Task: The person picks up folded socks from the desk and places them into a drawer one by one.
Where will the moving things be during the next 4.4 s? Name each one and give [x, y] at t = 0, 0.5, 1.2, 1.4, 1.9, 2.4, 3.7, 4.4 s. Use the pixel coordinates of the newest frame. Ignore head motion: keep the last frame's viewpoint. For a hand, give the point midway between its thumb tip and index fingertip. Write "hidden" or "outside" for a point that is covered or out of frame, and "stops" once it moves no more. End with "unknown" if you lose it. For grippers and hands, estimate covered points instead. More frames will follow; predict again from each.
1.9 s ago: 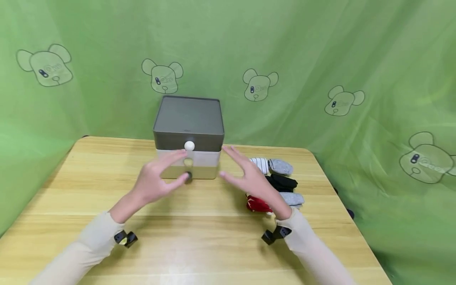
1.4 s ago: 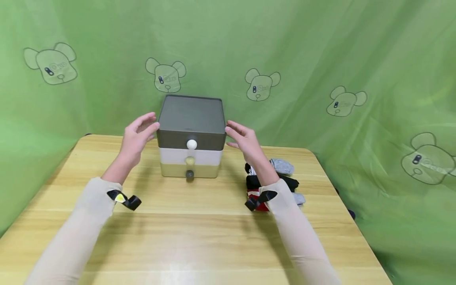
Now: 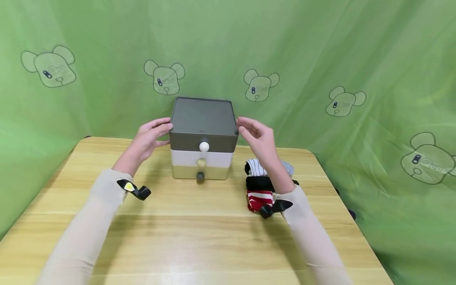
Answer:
gray drawer with white knob: [204, 142] [204, 142] [204, 143] [203, 142] [204, 148] [205, 158] [204, 169] [204, 169]
right hand: [248, 125] [224, 150] [217, 147] [217, 147] [217, 153] [218, 170] [219, 198] [265, 153]

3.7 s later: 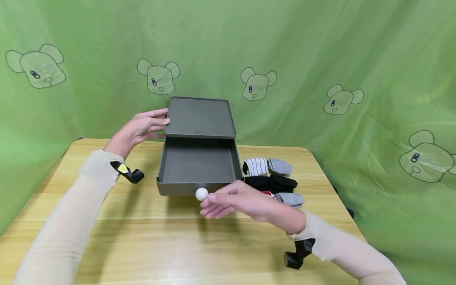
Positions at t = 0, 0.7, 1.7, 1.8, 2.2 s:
right hand: [217, 201] [263, 153] [260, 166] [261, 165] [263, 157]

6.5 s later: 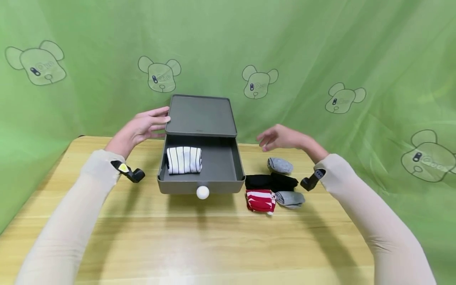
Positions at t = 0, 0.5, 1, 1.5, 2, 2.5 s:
folded black socks: [258, 182] [258, 182] [257, 182] [257, 181] [256, 178] [258, 168]
right hand: [270, 146] [267, 171] [265, 179] [266, 179] [266, 175] [266, 164]

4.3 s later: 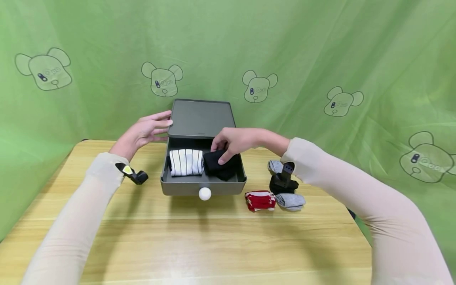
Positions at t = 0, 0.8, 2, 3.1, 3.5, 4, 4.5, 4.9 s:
gray drawer with white knob: [203, 171] [203, 171] [203, 171] [203, 169] [203, 162] [203, 155] [203, 150] [203, 147]
folded black socks: [221, 165] [220, 165] [218, 149] [218, 149] [218, 149] [218, 149] [218, 149] hidden
right hand: [228, 159] [227, 158] [199, 190] [209, 196] [209, 183] [210, 169] [211, 160] [211, 155]

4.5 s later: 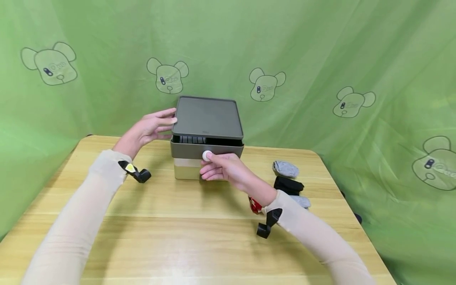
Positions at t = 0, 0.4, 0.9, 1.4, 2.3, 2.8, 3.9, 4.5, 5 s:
white drawer with yellow knob: [193, 162] [193, 162] [193, 162] [193, 162] [206, 161] [205, 164] [205, 183] stops
right hand: [215, 160] [215, 154] [215, 152] [222, 165] [219, 164] [218, 170] [216, 205] [218, 216] [255, 175]

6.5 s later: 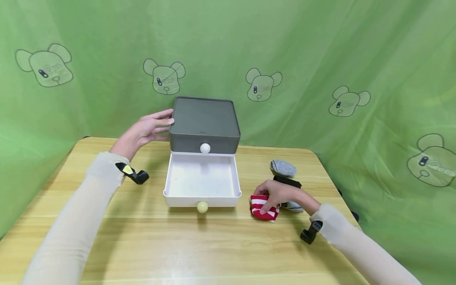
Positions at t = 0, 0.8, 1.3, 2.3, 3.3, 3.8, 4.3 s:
red and white striped socks: [264, 207] [265, 207] [264, 180] [211, 170] [191, 179] [187, 181] [187, 180]
right hand: [267, 204] [268, 203] [266, 177] [208, 167] [193, 175] [191, 175] [191, 171]

